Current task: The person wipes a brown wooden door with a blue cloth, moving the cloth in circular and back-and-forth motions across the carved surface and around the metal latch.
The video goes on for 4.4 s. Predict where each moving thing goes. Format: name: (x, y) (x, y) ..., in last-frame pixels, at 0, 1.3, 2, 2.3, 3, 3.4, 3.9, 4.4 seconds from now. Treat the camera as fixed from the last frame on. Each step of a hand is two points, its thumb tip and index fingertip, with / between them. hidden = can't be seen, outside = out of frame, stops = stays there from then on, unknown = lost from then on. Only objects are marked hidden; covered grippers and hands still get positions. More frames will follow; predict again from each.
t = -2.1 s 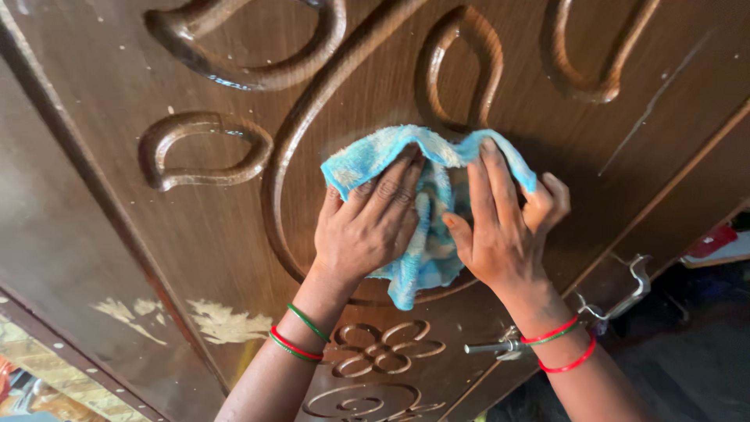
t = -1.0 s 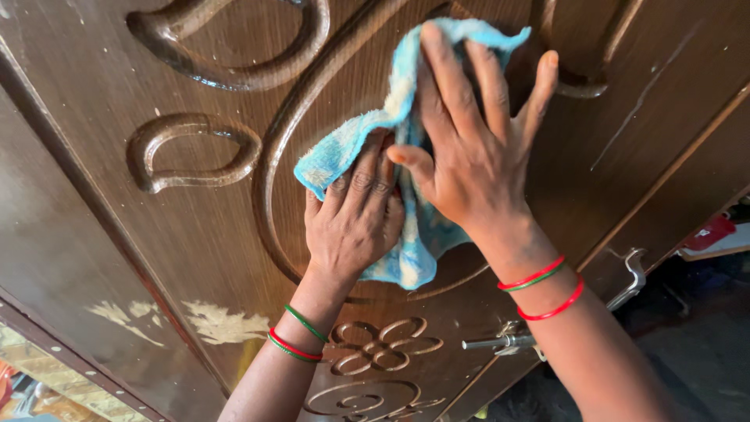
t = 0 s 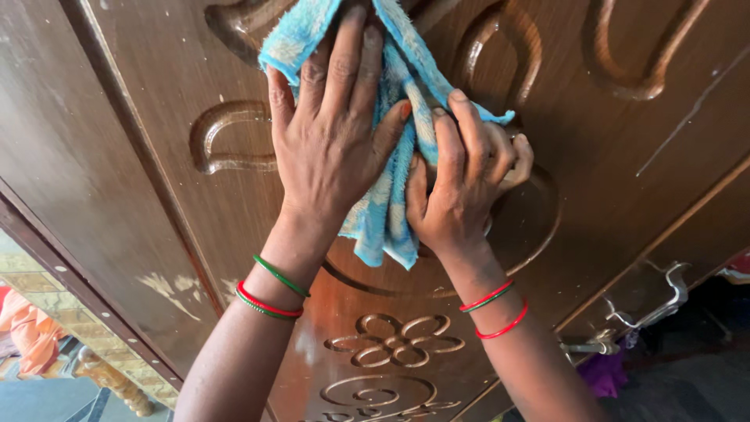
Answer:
blue and white cloth: (398, 105) (320, 119) (311, 106) (303, 92) (299, 94) (305, 96) (299, 114) (291, 113)
left hand: (403, 108)/(363, 30) (325, 124)/(266, 60) (331, 106)/(238, 46) (319, 98)/(212, 37) (305, 74)/(213, 10) (305, 99)/(255, 32) (269, 73)/(200, 5) (255, 22)/outside
right hand: (419, 152)/(441, 115) (367, 163)/(366, 131) (372, 168)/(363, 138) (361, 163)/(354, 139) (358, 162)/(352, 132) (352, 166)/(344, 135) (335, 166)/(327, 127) (333, 161)/(324, 114)

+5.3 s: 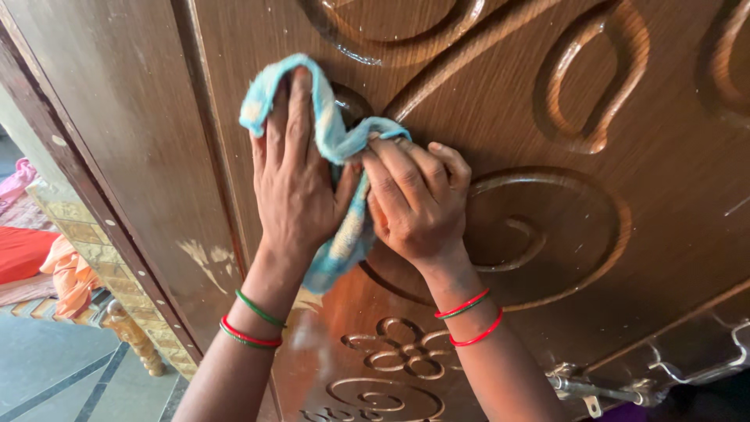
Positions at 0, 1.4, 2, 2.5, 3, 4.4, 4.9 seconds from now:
blue and white cloth: (335, 147) (340, 189) (338, 135) (335, 87) (378, 257) (359, 231) (385, 293)
left hand: (356, 160)/(313, 100) (353, 194)/(322, 144) unknown
right hand: (374, 173)/(368, 149) (375, 185)/(374, 176) (377, 179)/(378, 141) (385, 182)/(381, 151) (377, 202)/(379, 171) (374, 284)/(375, 254) (426, 325)/(418, 309)

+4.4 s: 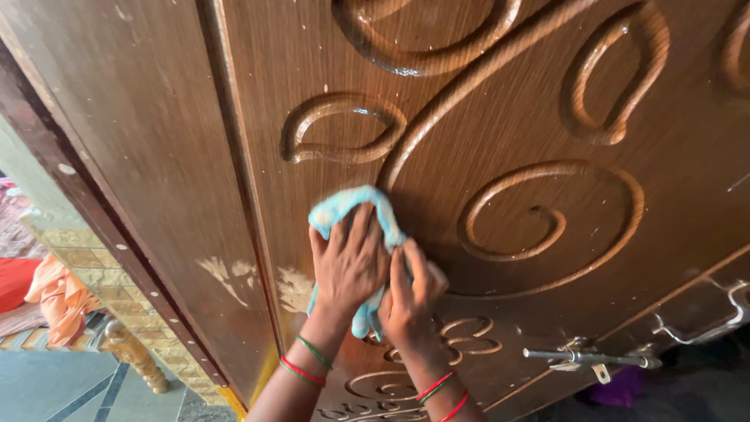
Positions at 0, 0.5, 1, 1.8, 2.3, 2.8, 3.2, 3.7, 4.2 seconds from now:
blue and white cloth: (377, 229) (405, 288) (502, 308) (375, 338) (359, 312) (320, 317) (290, 302) (238, 249) (160, 264)
left hand: (384, 246)/(374, 218) (418, 298)/(395, 275) (496, 336)/(500, 312) (392, 349)/(379, 328) (368, 321)/(359, 302) (332, 324)/(323, 306) (312, 305)/(297, 287) (258, 250)/(239, 223) (186, 264)/(133, 254)
right hand: (398, 280)/(398, 250) (452, 315)/(442, 300) (526, 323)/(533, 299) (403, 364)/(396, 348) (372, 335)/(367, 317) (336, 340)/(332, 326) (306, 329)/(298, 307) (254, 277)/(245, 255) (189, 285)/(168, 259)

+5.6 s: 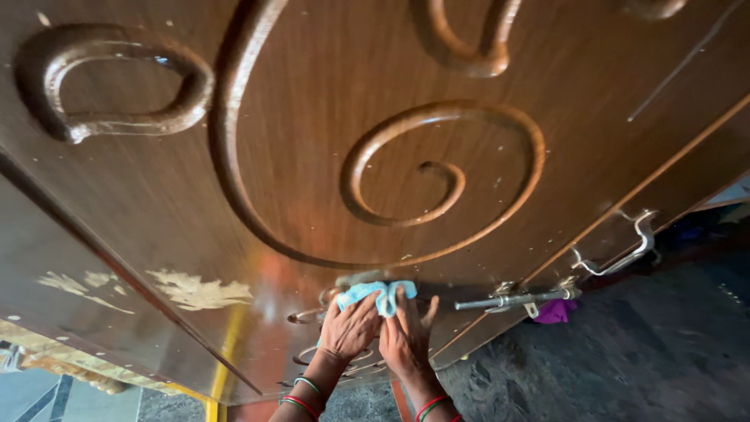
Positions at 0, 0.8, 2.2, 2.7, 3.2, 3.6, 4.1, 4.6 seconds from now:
blue and white cloth: (380, 297) (408, 271) (577, 227) (552, 253) (550, 256) (559, 236) (520, 267) (467, 265)
left hand: (378, 317)/(379, 301) (402, 286)/(405, 265) (542, 254)/(567, 227) (541, 272)/(562, 242) (538, 282)/(553, 254) (540, 263)/(562, 233) (503, 285)/(525, 257) (445, 293)/(458, 265)
right hand: (387, 316)/(388, 295) (408, 299)/(431, 270) (571, 234)/(609, 205) (549, 255)/(559, 226) (540, 272)/(555, 239) (551, 250)/(571, 217) (508, 280)/(536, 243) (461, 278)/(479, 257)

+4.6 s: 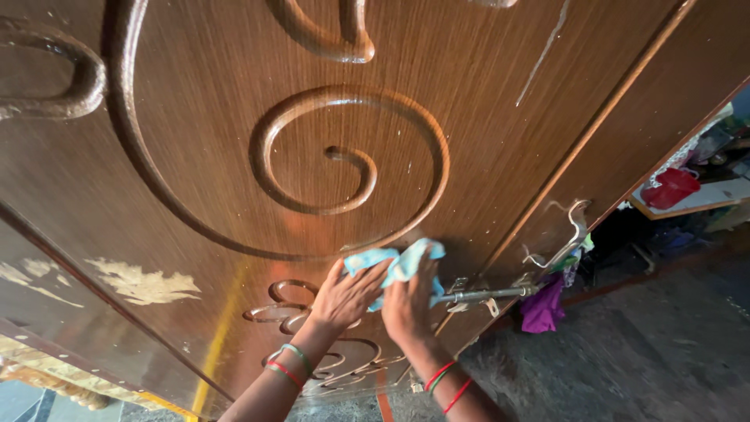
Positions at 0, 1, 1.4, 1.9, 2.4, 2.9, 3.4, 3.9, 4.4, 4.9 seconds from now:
blue and white cloth: (396, 265) (475, 262) (530, 203) (515, 245) (496, 226) (607, 78) (587, 159) (685, 59) (610, 189) (561, 248)
left hand: (378, 292)/(388, 265) (454, 276)/(480, 247) (507, 233)/(527, 197) (493, 263)/(514, 228) (484, 245)/(491, 211) (578, 113)/(593, 52) (570, 177)/(592, 129) (650, 96)/(683, 40) (577, 220)/(613, 188) (520, 275)/(553, 247)
right hand: (392, 278)/(404, 256) (478, 266)/(484, 242) (528, 209)/(541, 184) (506, 254)/(517, 229) (494, 230)/(510, 203) (616, 83)/(652, 32) (585, 166)/(637, 140) (678, 74)/(747, 44) (605, 201)/(652, 184) (561, 257)/(588, 247)

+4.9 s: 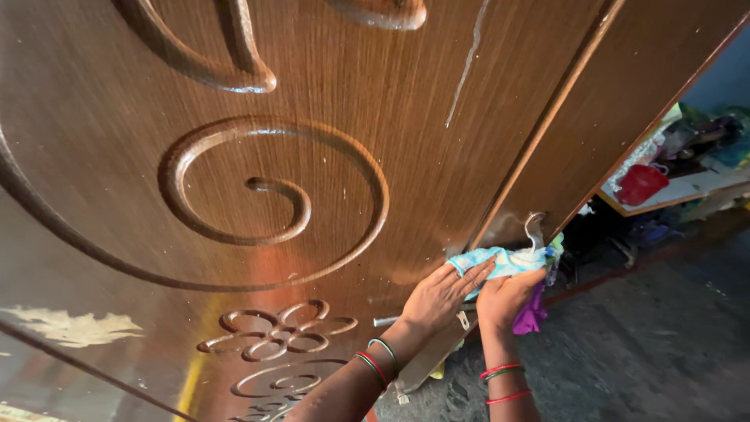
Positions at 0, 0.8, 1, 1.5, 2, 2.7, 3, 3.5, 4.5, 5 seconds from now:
blue and white cloth: (502, 261) (383, 312) (341, 289) (317, 339) (328, 301) (277, 328) (242, 354) (175, 356) (219, 372) (246, 367)
left hand: (461, 292)/(490, 262) (351, 346)/(365, 315) (315, 329)/(331, 297) (297, 367)/(307, 338) (329, 337)/(327, 307) (266, 363)/(270, 330) (217, 386)/(232, 348) (169, 396)/(175, 354) (237, 408)/(216, 379) (268, 396)/(246, 371)
right hand: (504, 270)/(530, 259) (370, 328)/(375, 313) (339, 308)/(344, 298) (326, 351)/(315, 333) (339, 318)/(339, 304) (289, 352)/(282, 336) (252, 370)/(239, 354) (192, 378)/(170, 355) (242, 386)/(223, 375) (269, 380)/(252, 372)

